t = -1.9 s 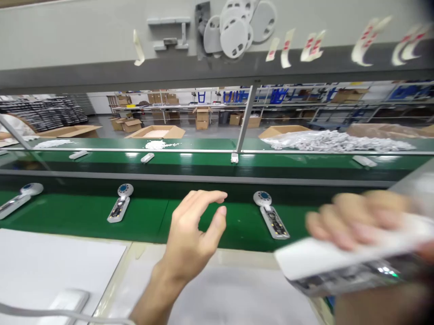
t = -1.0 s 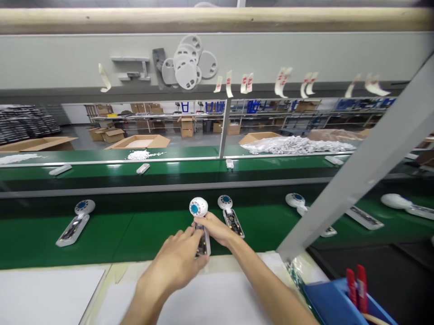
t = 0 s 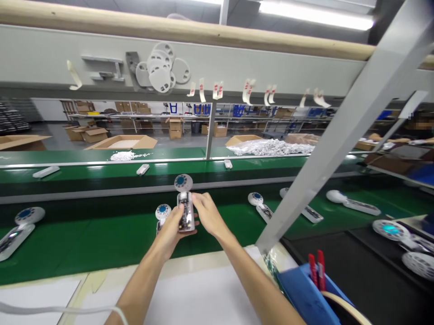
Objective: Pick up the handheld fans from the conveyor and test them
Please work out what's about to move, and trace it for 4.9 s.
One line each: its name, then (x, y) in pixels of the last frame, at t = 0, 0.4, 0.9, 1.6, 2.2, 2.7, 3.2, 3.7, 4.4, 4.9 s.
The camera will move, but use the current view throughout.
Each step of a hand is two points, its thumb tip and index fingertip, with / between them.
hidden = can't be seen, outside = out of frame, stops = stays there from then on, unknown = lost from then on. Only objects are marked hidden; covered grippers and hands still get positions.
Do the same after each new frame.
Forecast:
white handheld fan with blue hub: (185, 203) (145, 202) (122, 203) (96, 209) (110, 207) (95, 211) (94, 211) hidden (94, 204) (121, 186)
white handheld fan with blue hub: (261, 208) (261, 208) (246, 212) (197, 200) (197, 193) (198, 193) (199, 193) (200, 193) (207, 190) (227, 191)
left hand: (184, 205)/(189, 207) (174, 200)/(172, 196) (172, 203)/(163, 182) (171, 205)/(156, 183) (175, 209)/(160, 180) (174, 210)/(161, 182) (177, 210)/(161, 182) (172, 209)/(159, 182) (171, 209)/(158, 182) (173, 211)/(158, 181)
right hand: (193, 196)/(190, 197) (224, 199)/(231, 191) (237, 213)/(247, 205) (201, 206)/(196, 192) (197, 205)/(202, 175) (198, 206)/(203, 173) (198, 212)/(204, 173) (200, 207)/(205, 173) (204, 203)/(210, 174) unknown

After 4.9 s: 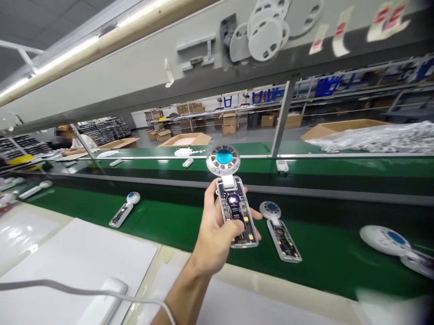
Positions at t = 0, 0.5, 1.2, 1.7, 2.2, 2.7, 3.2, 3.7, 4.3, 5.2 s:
white handheld fan with blue hub: (232, 196) (241, 199) (225, 213) (163, 217) (241, 242) (134, 223) stops
white handheld fan with blue hub: (349, 215) (389, 221) (154, 218) stops
white handheld fan with blue hub: (279, 231) (279, 231) (279, 231) (279, 231) (279, 231) (202, 220) (186, 197) hidden hidden hidden
white handheld fan with blue hub: (400, 250) (400, 250) (400, 250) (326, 244) (303, 226) (333, 215) hidden hidden hidden (329, 224)
left hand: (248, 221)/(227, 180) (250, 218)/(234, 185) (244, 208)/(222, 196) (192, 201)/(186, 211) (245, 221)/(233, 216) (206, 218)/(197, 216) (198, 197)/(193, 196) (245, 219)/(230, 184) (249, 221)/(231, 184) (255, 225)/(235, 185)

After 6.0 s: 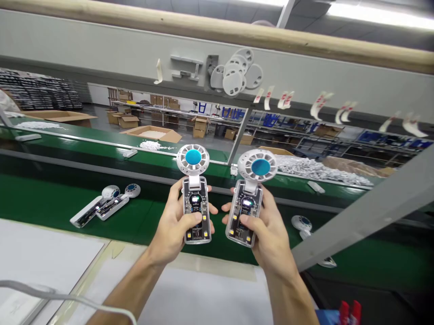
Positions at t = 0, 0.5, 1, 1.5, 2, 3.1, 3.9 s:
white handheld fan with blue hub: (195, 194) (119, 203) (182, 204) (191, 206) (176, 214) (154, 214) (154, 214)
white handheld fan with blue hub: (249, 198) (243, 203) (238, 206) (235, 209) (225, 230) (201, 226) (201, 226)
white handheld fan with blue hub: (310, 238) (310, 238) (310, 238) (310, 238) (310, 238) (242, 199) (225, 204)
left hand: (206, 211)/(196, 184) (151, 191)/(144, 195) (194, 207)/(184, 193) (201, 212)/(193, 202) (182, 210)/(174, 203) (202, 209)/(205, 205) (228, 250)/(218, 187)

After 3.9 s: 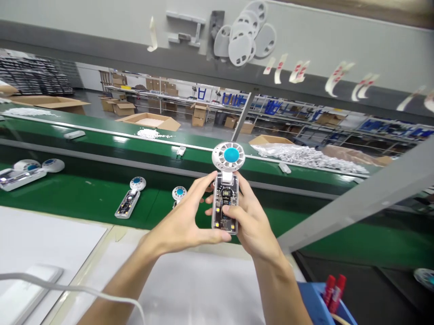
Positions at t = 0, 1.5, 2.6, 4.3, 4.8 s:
white handheld fan with blue hub: (227, 188) (229, 187) (223, 186) hidden (227, 204)
left hand: (227, 232)/(218, 173) (227, 240)/(228, 184) (209, 225)/(226, 196) (192, 188)/(197, 199) (189, 189)/(193, 211)
right hand: (222, 204)/(229, 169) (222, 207)/(230, 169) (212, 205)/(228, 170) unknown

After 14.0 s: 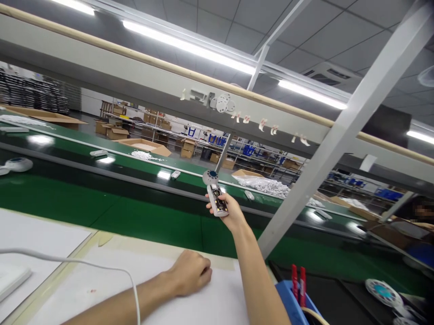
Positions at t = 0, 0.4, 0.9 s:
white handheld fan with blue hub: (215, 193) (234, 181) (234, 183)
right hand: (216, 197)/(210, 194) (227, 193)/(238, 167) (229, 201)/(241, 165)

